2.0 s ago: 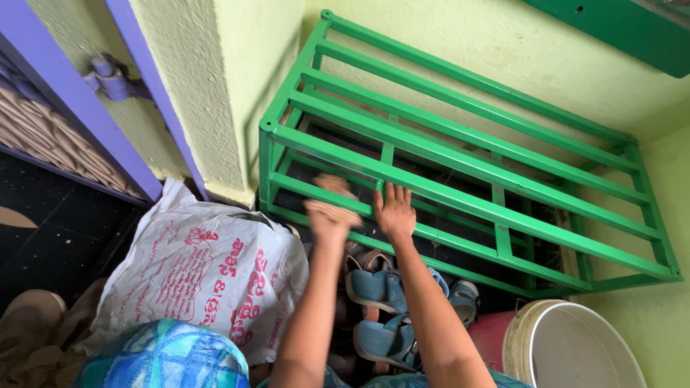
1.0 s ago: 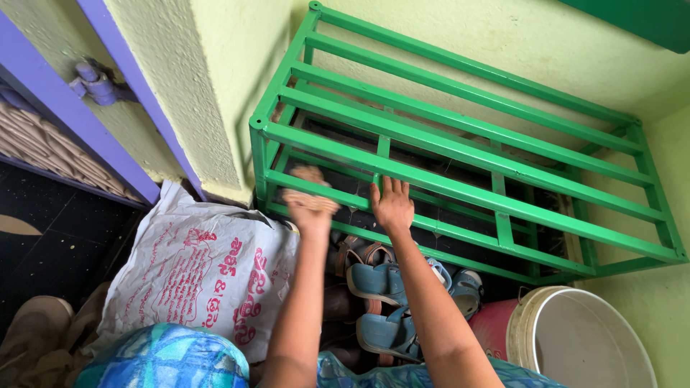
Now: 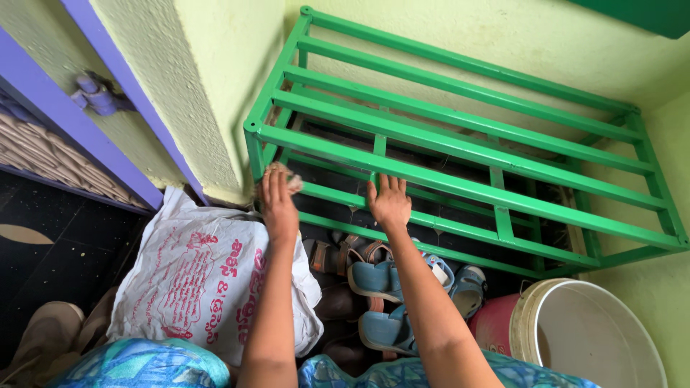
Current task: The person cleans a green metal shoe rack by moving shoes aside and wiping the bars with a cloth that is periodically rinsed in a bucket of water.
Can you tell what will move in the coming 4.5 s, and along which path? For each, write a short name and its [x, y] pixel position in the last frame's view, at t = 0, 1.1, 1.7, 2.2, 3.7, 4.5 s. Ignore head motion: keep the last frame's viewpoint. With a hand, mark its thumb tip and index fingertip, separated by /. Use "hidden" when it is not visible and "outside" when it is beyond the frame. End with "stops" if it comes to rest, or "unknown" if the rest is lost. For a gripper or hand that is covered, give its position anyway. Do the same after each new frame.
beige wiping cloth: [282, 177] [290, 180] [343, 184] [391, 201] [385, 183] [309, 129]
left hand: [289, 192]/[289, 172] [311, 179]/[294, 169] [344, 195]/[341, 185] [387, 205]/[383, 184] [383, 177]/[381, 177] [327, 132]/[321, 135]
right hand: [370, 182]/[383, 169] [370, 181]/[384, 166] [417, 188]/[414, 178] [403, 207]/[405, 197] stops

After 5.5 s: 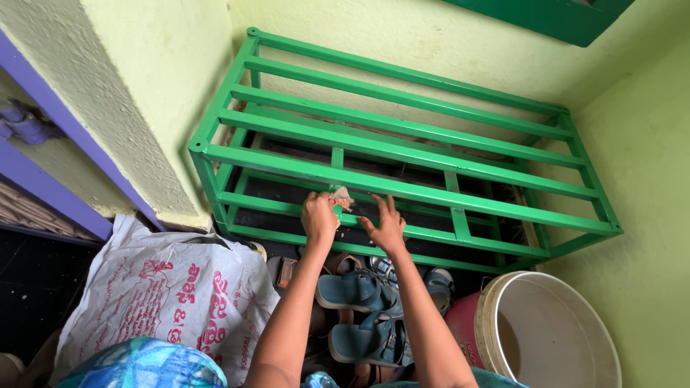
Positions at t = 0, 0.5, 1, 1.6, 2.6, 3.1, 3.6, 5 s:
beige wiping cloth: [341, 199] [340, 204] [412, 234] [453, 225] [377, 177] [412, 227] [352, 244] hidden
left hand: [333, 201]/[331, 199] [317, 193]/[314, 189] [335, 195]/[326, 193] [333, 195]/[326, 189] [336, 200]/[327, 185] [339, 204]/[329, 186] [314, 257]/[312, 247] [247, 219]/[252, 213]
right hand: [362, 217]/[373, 196] [338, 223]/[330, 208] [419, 246]/[416, 228] [456, 226]/[458, 222] [377, 187]/[376, 174] [402, 225]/[417, 228] [362, 245]/[361, 236] [244, 224]/[247, 225]

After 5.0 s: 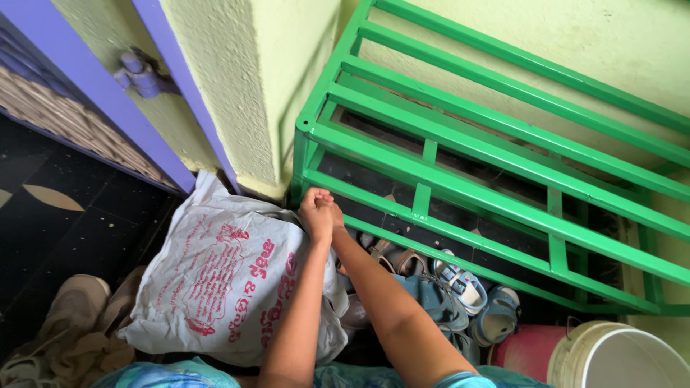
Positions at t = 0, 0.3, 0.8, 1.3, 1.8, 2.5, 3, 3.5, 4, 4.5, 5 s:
beige wiping cloth: hidden hidden [447, 246] [392, 190] [308, 165] hidden hidden [465, 227] [485, 245] [506, 264] [528, 285]
left hand: [319, 199]/[324, 194] [338, 207]/[340, 198] [353, 229]/[350, 211] [363, 229]/[353, 207] [326, 204]/[300, 190] [336, 211]/[317, 186] [362, 228]/[354, 207] [418, 246]/[411, 222] [430, 250]/[430, 224] [429, 257]/[430, 229] [403, 262]/[409, 231]
right hand: [312, 200]/[314, 200] [338, 215]/[340, 214] [435, 244]/[450, 230] [382, 191]/[383, 188] [305, 170]/[303, 162] [329, 172]/[330, 162] [485, 215]/[496, 209] [472, 233]/[474, 226] [511, 225]/[514, 216] [510, 253]/[517, 248] [528, 283]/[533, 285]

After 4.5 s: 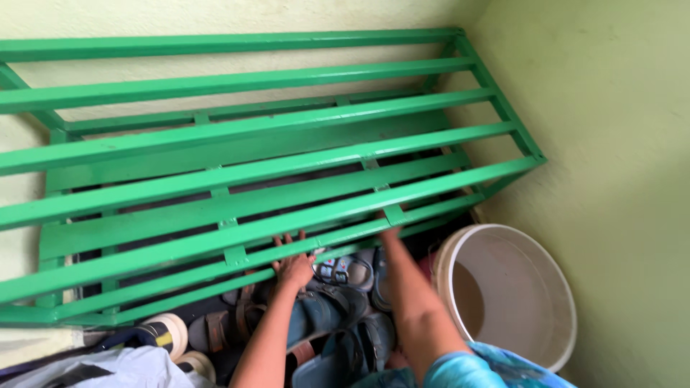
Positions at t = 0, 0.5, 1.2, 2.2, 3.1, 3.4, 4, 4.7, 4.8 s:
beige wiping cloth: [381, 219] [406, 225] [379, 229] [289, 218] [262, 225] [224, 221] [226, 224] [241, 236] [243, 238]
left hand: [314, 256]/[301, 229] [297, 274]/[284, 242] [294, 279]/[281, 243] [301, 281]/[281, 243] [268, 227]/[270, 223] [240, 221]/[237, 213] [237, 227]/[234, 223] [122, 210]/[113, 209] [121, 215]/[108, 215]
right hand: [380, 205]/[384, 196] [404, 225]/[410, 222] [374, 239]/[376, 224] [295, 229]/[286, 218] [313, 240]/[312, 219] [319, 240]/[308, 231] [318, 239]/[313, 225] stops

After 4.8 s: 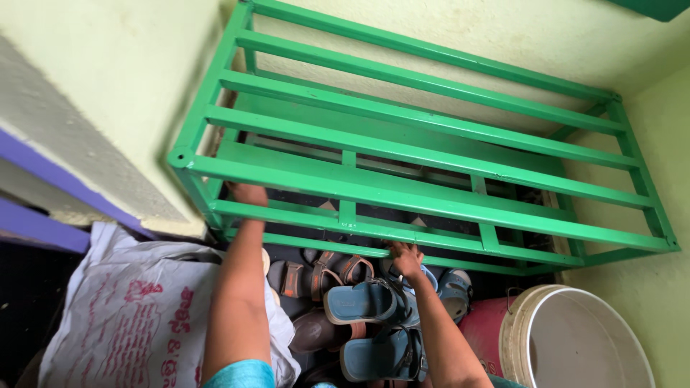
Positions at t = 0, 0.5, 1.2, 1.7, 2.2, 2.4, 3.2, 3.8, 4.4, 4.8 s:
beige wiping cloth: [328, 221] [332, 232] [298, 226] [330, 235] [286, 234] [365, 255] [422, 257] [511, 277] hidden hidden
left hand: [248, 165]/[239, 161] [330, 220]/[325, 217] [308, 219]/[307, 222] [353, 241]/[344, 241] [303, 233]/[296, 232] [362, 248]/[367, 244] [358, 262]/[368, 247] [367, 282]/[367, 242] [371, 283]/[371, 245] [375, 285]/[372, 248]
right hand: [389, 246]/[387, 235] [389, 247]/[382, 239] [387, 249]/[385, 242] [388, 253]/[386, 243] [381, 258]/[383, 242] [381, 251]/[381, 239] [418, 267]/[421, 265] [508, 249]/[536, 271] [489, 222]/[514, 222] [492, 225]/[511, 224]

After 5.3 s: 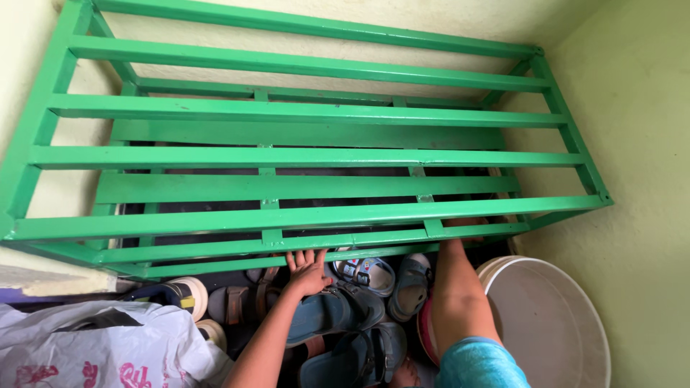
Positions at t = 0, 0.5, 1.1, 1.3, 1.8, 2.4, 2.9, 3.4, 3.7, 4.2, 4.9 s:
beige wiping cloth: hidden hidden [394, 209] [352, 214] [381, 243] [267, 252] [266, 248] [207, 261] [276, 248] [372, 244] [453, 302]
left hand: [332, 282]/[323, 244] [333, 281]/[323, 245] [323, 271]/[321, 242] [295, 273]/[283, 246] [248, 282]/[229, 253] [220, 270]/[215, 252] [182, 259]/[182, 240] [175, 250]/[176, 241] [202, 258]/[202, 248] [210, 259]/[211, 254] [326, 312]/[333, 298]
right hand: [436, 198]/[450, 195] [412, 197]/[421, 194] [381, 206]/[384, 205] [342, 215]/[340, 204] [372, 248]/[386, 235] [274, 252]/[268, 244] [266, 256]/[262, 246] [206, 270]/[192, 251] [274, 246]/[274, 241] [369, 243]/[376, 234] [458, 294]/[471, 285]

